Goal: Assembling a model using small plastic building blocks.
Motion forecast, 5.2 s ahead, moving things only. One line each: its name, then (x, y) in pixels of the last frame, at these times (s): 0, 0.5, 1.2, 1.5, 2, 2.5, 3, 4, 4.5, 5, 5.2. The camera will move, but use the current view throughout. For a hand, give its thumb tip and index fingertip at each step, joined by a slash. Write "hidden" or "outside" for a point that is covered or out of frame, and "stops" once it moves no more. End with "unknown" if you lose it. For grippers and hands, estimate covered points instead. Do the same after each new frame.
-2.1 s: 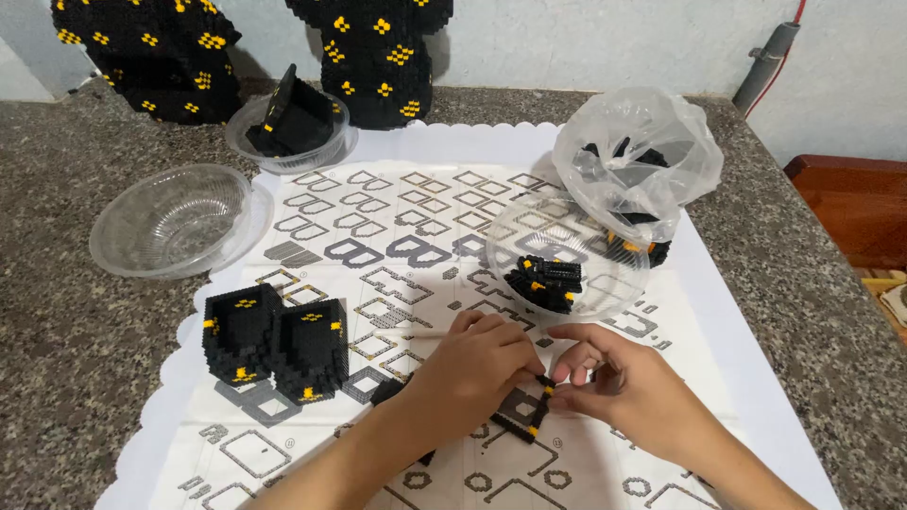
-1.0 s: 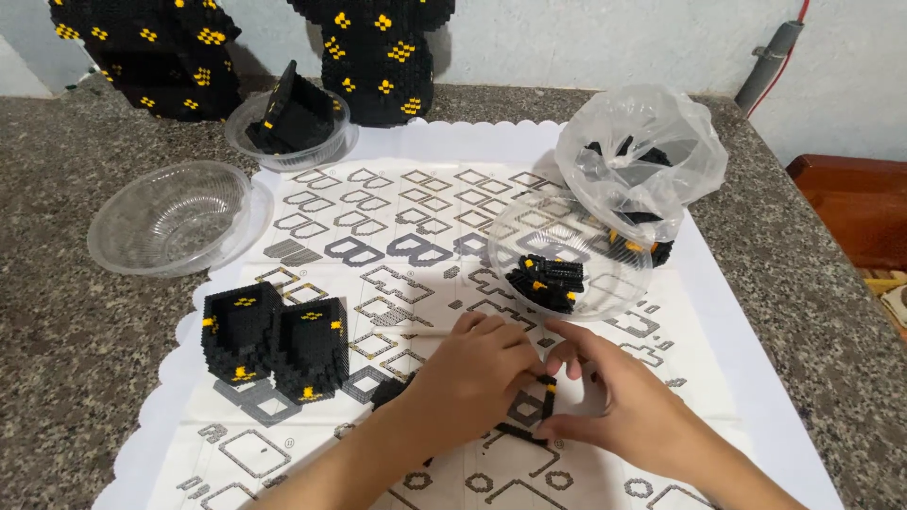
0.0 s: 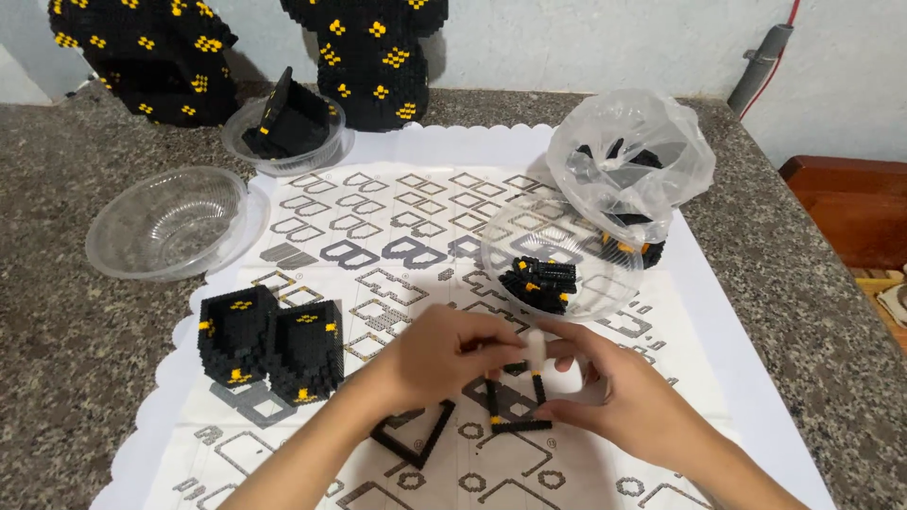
black and yellow square block frame: (519, 398) (519, 399) (517, 398) (517, 398) (517, 399) (518, 400) (517, 402) (517, 399) (524, 411) (527, 382) (523, 381)
small white hammer: (524, 350) (522, 344) (523, 338) (510, 348) (527, 342) (531, 345) (529, 358) (516, 343) (489, 327) hidden hidden
left hand: (517, 353)/(522, 359) (520, 355)/(531, 353) (514, 343)/(527, 329) (510, 358)/(509, 353) (521, 350)/(532, 343) (540, 347)/(550, 342) (535, 360)/(533, 367) (521, 352)/(517, 365) (477, 323)/(489, 328) (522, 366)/(527, 329) (520, 361)/(528, 343)
right hand: (539, 413)/(534, 320) (538, 415)/(534, 327) (540, 411)/(533, 326) (540, 411)/(533, 335) (537, 412)/(532, 339) (541, 413)/(534, 339) (538, 413)/(532, 337) (537, 410)/(531, 329) (541, 422)/(531, 358) (543, 395)/(546, 368) (545, 391)/(557, 371)

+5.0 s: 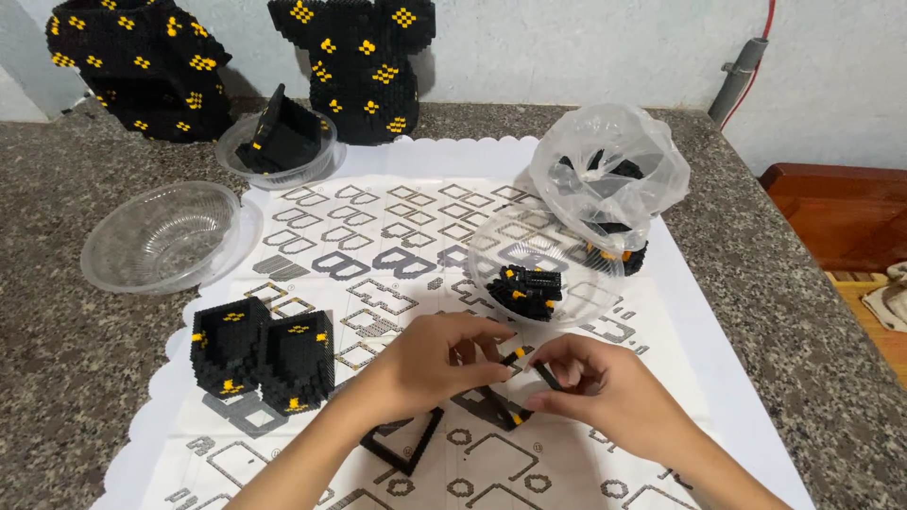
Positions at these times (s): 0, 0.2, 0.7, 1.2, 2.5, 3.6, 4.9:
black and yellow square block frame: (513, 387) (510, 386) (503, 383) (503, 399) (512, 452) (510, 442) (503, 428)
clear plastic bowl of small black and yellow blocks: (546, 272) (546, 272) (546, 272) (546, 272) (572, 290) (569, 283) (549, 274)
small black block piece: hidden hidden hidden hidden hidden (561, 447) (540, 371)
left hand: (507, 371)/(513, 335) (506, 367)/(514, 349) (513, 360)/(521, 341) (502, 371)/(512, 295) (519, 416)/(541, 367) (519, 405)/(534, 350) (543, 378)/(550, 353)
right hand: (530, 399)/(532, 373) (531, 395)/(543, 376) (533, 389)/(534, 373) (576, 330)/(569, 325) (568, 355)/(560, 321) (583, 343)/(554, 328) (556, 376)/(547, 352)

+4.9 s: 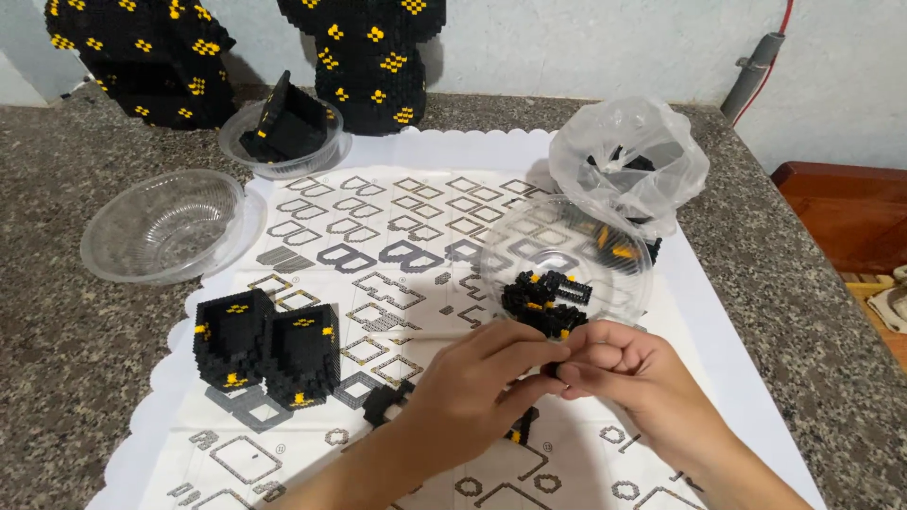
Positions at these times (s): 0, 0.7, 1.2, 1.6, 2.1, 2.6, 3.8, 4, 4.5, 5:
black and yellow square block frame: (519, 429) (519, 429) (508, 416) (510, 414) (508, 413) (510, 403) (522, 384) stops
clear plastic bowl of small black and yellow blocks: (564, 269) (564, 269) (564, 269) (559, 269) (552, 275) (544, 267) stops
small black block piece: (551, 370) (560, 369) (582, 357) (597, 349) (593, 351) hidden hidden hidden hidden hidden
left hand: (556, 377)/(563, 352) (556, 378)/(567, 345) (525, 356)/(537, 341) (518, 383)/(521, 372) (508, 386)/(508, 379) (516, 377)/(516, 367) (536, 359)/(542, 353) stops
right hand: (566, 375)/(557, 350) (574, 370)/(562, 342) (563, 388)/(547, 394) (585, 321)/(579, 349) (589, 323)/(568, 351) (559, 366)/(537, 355) (559, 371)/(539, 346) stops

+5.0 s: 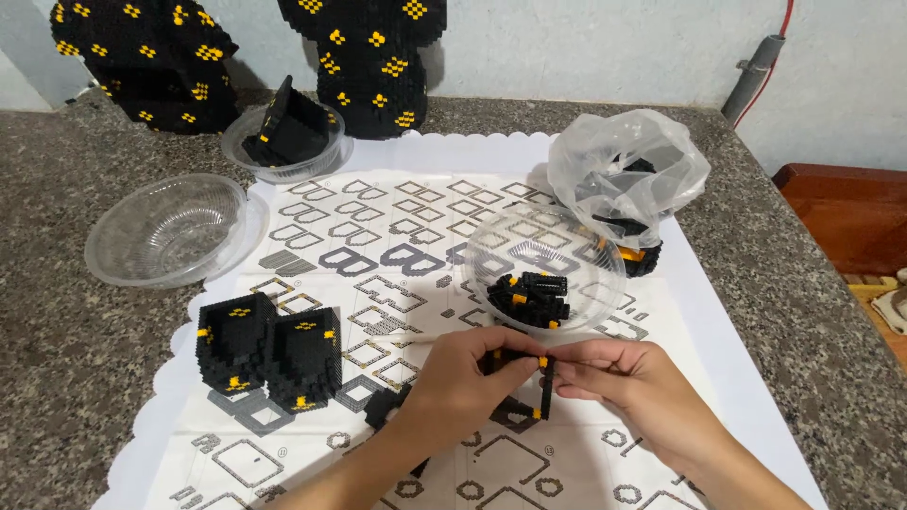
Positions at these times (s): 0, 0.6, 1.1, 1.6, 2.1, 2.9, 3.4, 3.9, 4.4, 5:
right hand: (562, 375)/(542, 354) (562, 376)/(554, 375) (563, 375)/(547, 359) (563, 375)/(546, 361) (561, 376)/(543, 358) (561, 375)/(549, 369) (555, 376)/(557, 371) (553, 382)/(538, 359) (560, 377)/(545, 354) (560, 380)/(545, 352)

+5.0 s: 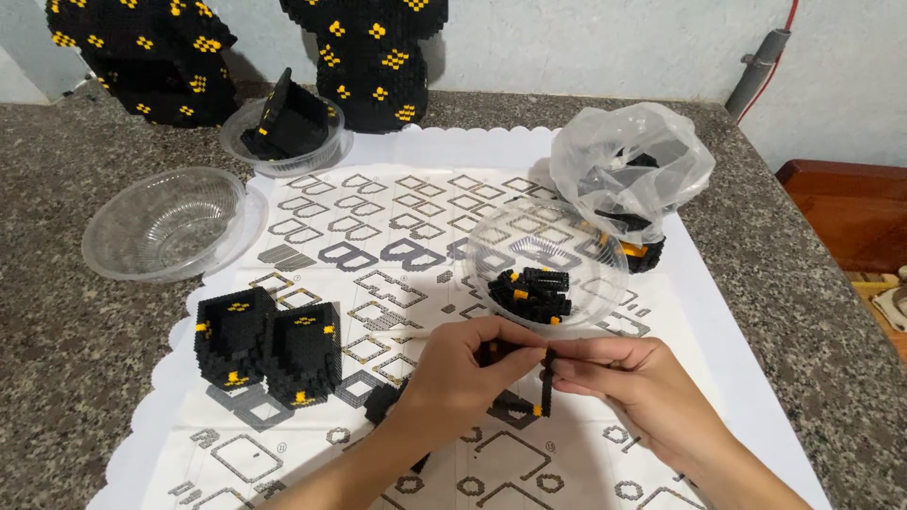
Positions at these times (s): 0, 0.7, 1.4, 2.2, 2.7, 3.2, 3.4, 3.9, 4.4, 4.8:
left hand: (539, 352)/(543, 348) (541, 354)/(545, 349) (540, 350)/(545, 345) (538, 351)/(543, 346) (540, 355)/(546, 345) (532, 346)/(553, 330) (534, 348)/(552, 330) (533, 352)/(545, 341) stops
right hand: (561, 376)/(547, 348) (562, 375)/(546, 337) (563, 368)/(545, 333) (560, 369)/(543, 334) (559, 372)/(542, 331) (549, 378)/(537, 336) (548, 381)/(535, 337) (545, 383)/(531, 337) (548, 382)/(536, 338) (554, 381)/(548, 336)

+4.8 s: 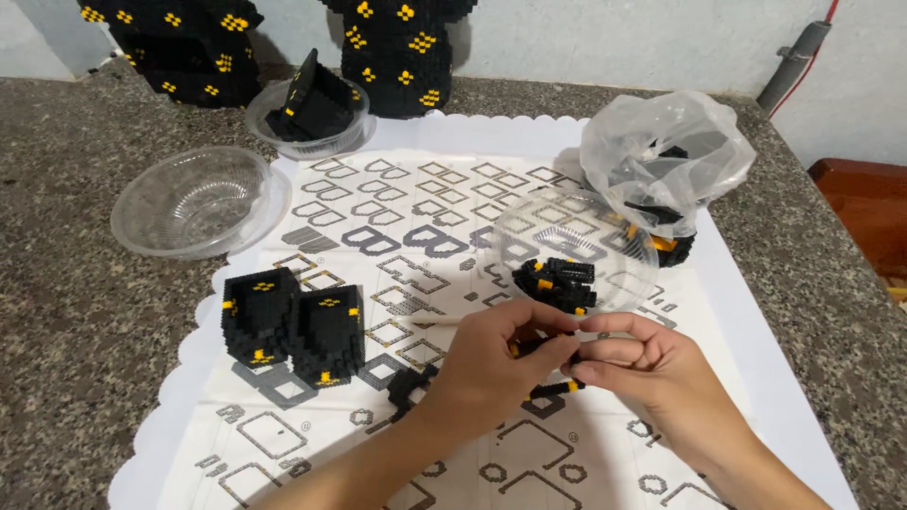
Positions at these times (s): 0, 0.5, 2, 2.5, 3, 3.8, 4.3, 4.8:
black and yellow square block frame: (548, 367) (541, 383) (554, 394) stops
small white hammer: (437, 320) (507, 318) (542, 344) (534, 345) (546, 348) (531, 399) stops
left hand: (571, 339)/(574, 331) (503, 321)/(496, 308) (532, 346)/(516, 362) (514, 349)/(512, 353) (531, 351)/(533, 347) (510, 391)/(513, 391) stops
right hand: (581, 373)/(575, 327) (564, 372)/(552, 348) (572, 389)/(559, 333) (571, 388)/(558, 340) stops

